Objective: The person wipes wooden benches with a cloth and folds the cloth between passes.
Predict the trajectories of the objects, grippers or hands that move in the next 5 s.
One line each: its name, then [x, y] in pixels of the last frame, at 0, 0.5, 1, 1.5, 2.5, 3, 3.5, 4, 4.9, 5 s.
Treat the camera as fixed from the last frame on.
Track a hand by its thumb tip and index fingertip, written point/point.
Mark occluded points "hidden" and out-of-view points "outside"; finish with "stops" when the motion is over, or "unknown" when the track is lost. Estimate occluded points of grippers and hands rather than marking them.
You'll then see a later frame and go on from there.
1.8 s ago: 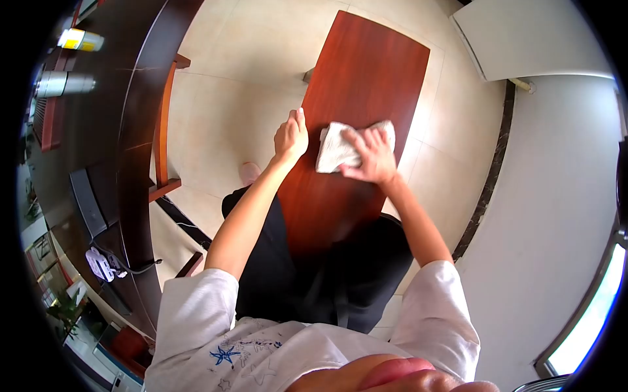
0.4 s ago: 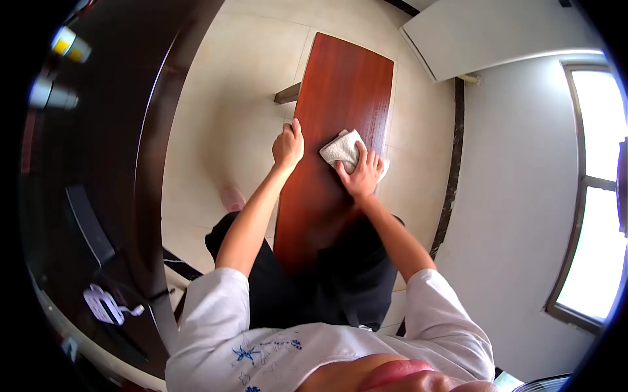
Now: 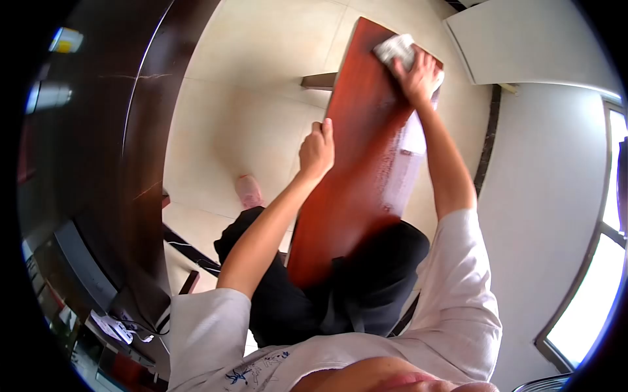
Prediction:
white cleaning cloth: [406, 59] [351, 170] [368, 114] [406, 40] [421, 98] [422, 89] [359, 214] [371, 93] [355, 179] [352, 193]
left hand: [328, 118]/[323, 131] [311, 111]/[335, 123] [331, 103]/[335, 114] [340, 121]/[320, 116] [348, 118]/[325, 113] [348, 118]/[323, 109] [339, 141]/[316, 142] [355, 130]/[320, 148] [351, 118]/[333, 124] [359, 123]/[338, 121]
right hand: [393, 59]/[413, 45] [327, 182]/[353, 158] [355, 134]/[364, 102] [389, 34]/[410, 32] [410, 102]/[428, 86] [408, 90]/[429, 80] [345, 232]/[353, 205] [365, 116]/[364, 80] [340, 195]/[357, 170] [338, 210]/[353, 184]

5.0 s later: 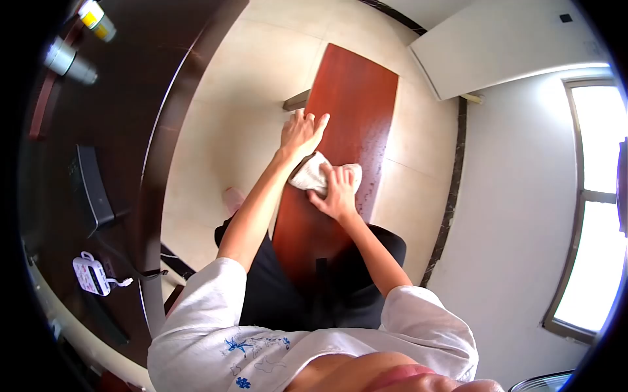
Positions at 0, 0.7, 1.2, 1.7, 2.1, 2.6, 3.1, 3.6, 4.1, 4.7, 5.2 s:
white cleaning cloth: [324, 175] [366, 72] [338, 138] [345, 158] [337, 165] [354, 148] [338, 167] [335, 159] [335, 167] [342, 162] [348, 161]
left hand: [325, 116]/[310, 121] [322, 132]/[309, 111] [328, 124]/[320, 102] [326, 147]/[327, 132] [335, 162]/[327, 146] [345, 151]/[331, 150] [329, 170]/[323, 157] [328, 145]/[321, 138] [330, 160]/[323, 143] [327, 195]/[338, 176] [338, 179]/[362, 153]
right hand: [312, 191]/[324, 167] [354, 72]/[372, 64] [321, 150]/[337, 128] [326, 174]/[335, 144] [352, 164]/[357, 144] [369, 156]/[375, 147] [355, 179]/[360, 165] [351, 149]/[354, 142] [354, 164]/[354, 152] [330, 218]/[342, 209] [327, 261]/[325, 253]

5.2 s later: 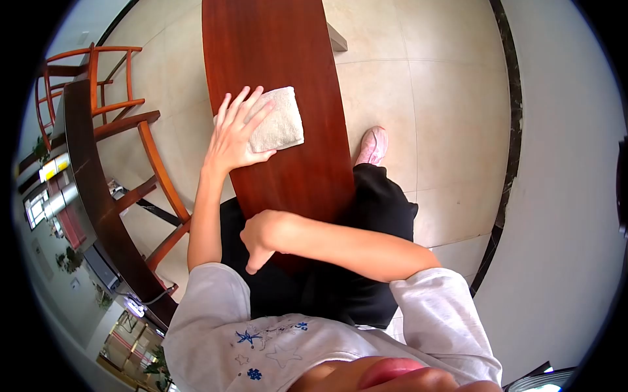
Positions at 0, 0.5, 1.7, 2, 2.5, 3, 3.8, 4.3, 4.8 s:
white cleaning cloth: [265, 121] [276, 123] [296, 124] [228, 87] [275, 122] [300, 132] [286, 146] outside [271, 192]
left hand: [271, 147]/[275, 101] [284, 141]/[292, 105] [303, 129]/[309, 103] [246, 97]/[224, 71] [282, 128]/[287, 102] [308, 141]/[315, 112] [304, 169]/[305, 132] outside [284, 211]/[288, 187]
right hand: [255, 272]/[272, 252] [268, 253]/[274, 230] [275, 269]/[282, 248] [272, 269]/[282, 249] [270, 268]/[276, 246] [264, 263]/[255, 239] [268, 252]/[269, 237] [258, 227]/[257, 212] [268, 270]/[263, 257]

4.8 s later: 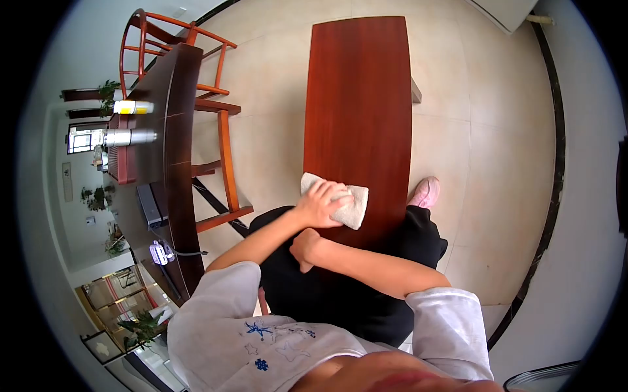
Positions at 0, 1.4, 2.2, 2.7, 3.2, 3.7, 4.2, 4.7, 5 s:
white cleaning cloth: [336, 200] [379, 189] [344, 131] [350, 177] [349, 139] [350, 153] [352, 154] stops
left hand: [340, 220]/[351, 198] [372, 187]/[369, 164] [334, 118]/[325, 99] [344, 187]/[335, 162] [346, 133]/[337, 120] [340, 148]/[337, 139] [341, 140]/[342, 134] stops
right hand: [307, 266]/[306, 254] [358, 146]/[370, 144] [354, 119]/[357, 104] [354, 174]/[359, 155] [349, 130]/[354, 114] [349, 146]/[358, 136] [353, 142]/[361, 135] [354, 141]/[361, 133] [354, 140]/[364, 130]

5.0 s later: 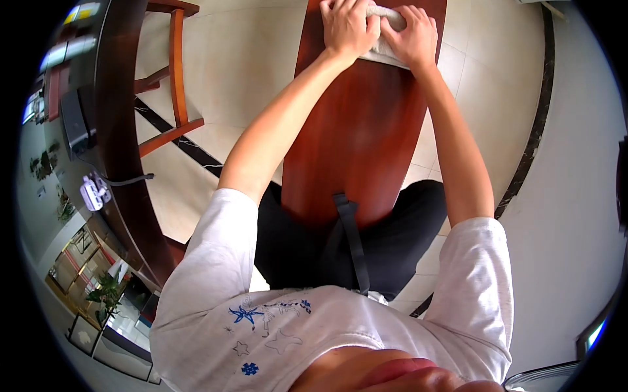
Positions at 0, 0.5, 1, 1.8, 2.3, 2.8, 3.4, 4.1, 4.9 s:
white cleaning cloth: [382, 36] [384, 55] [388, 74] [380, 86] [370, 121] [363, 148] [348, 249] [388, 195] [417, 97]
left hand: [375, 13]/[375, 8] [385, 33]/[376, 29] [384, 55]/[377, 48] [376, 68]/[370, 61] [365, 106]/[360, 98] [358, 137]/[354, 128] [345, 246]/[344, 238] [389, 187]/[391, 174] [427, 84]/[418, 70]
right hand: [382, 19]/[394, 13] [391, 38]/[407, 36] [386, 65]/[405, 54] [379, 77]/[399, 67] [370, 116]/[387, 102] [365, 147]/[380, 135] [349, 247]/[357, 239] [391, 187]/[401, 177] [428, 90]/[433, 77]

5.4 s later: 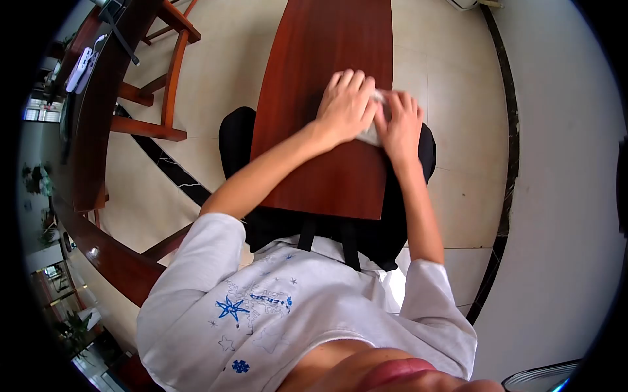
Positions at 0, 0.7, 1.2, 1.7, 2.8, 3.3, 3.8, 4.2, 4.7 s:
white cleaning cloth: [375, 116] [288, 183] [287, 73] [293, 40] [317, 189] [361, 82] [357, 157] [346, 188] [343, 77]
left hand: [373, 99]/[369, 90] [282, 180]/[279, 163] [282, 52]/[278, 50] [288, 21]/[285, 18] [311, 191]/[306, 173] [360, 66]/[354, 60] [351, 156]/[350, 137] [342, 186]/[341, 165] [341, 62]/[337, 55]
right hand: [375, 106]/[382, 92] [290, 180]/[290, 159] [286, 58]/[292, 46] [291, 26]/[299, 17] [316, 197]/[324, 173] [366, 72]/[375, 64] [357, 159]/[368, 138] [349, 186]/[356, 166] [344, 62]/[351, 52]

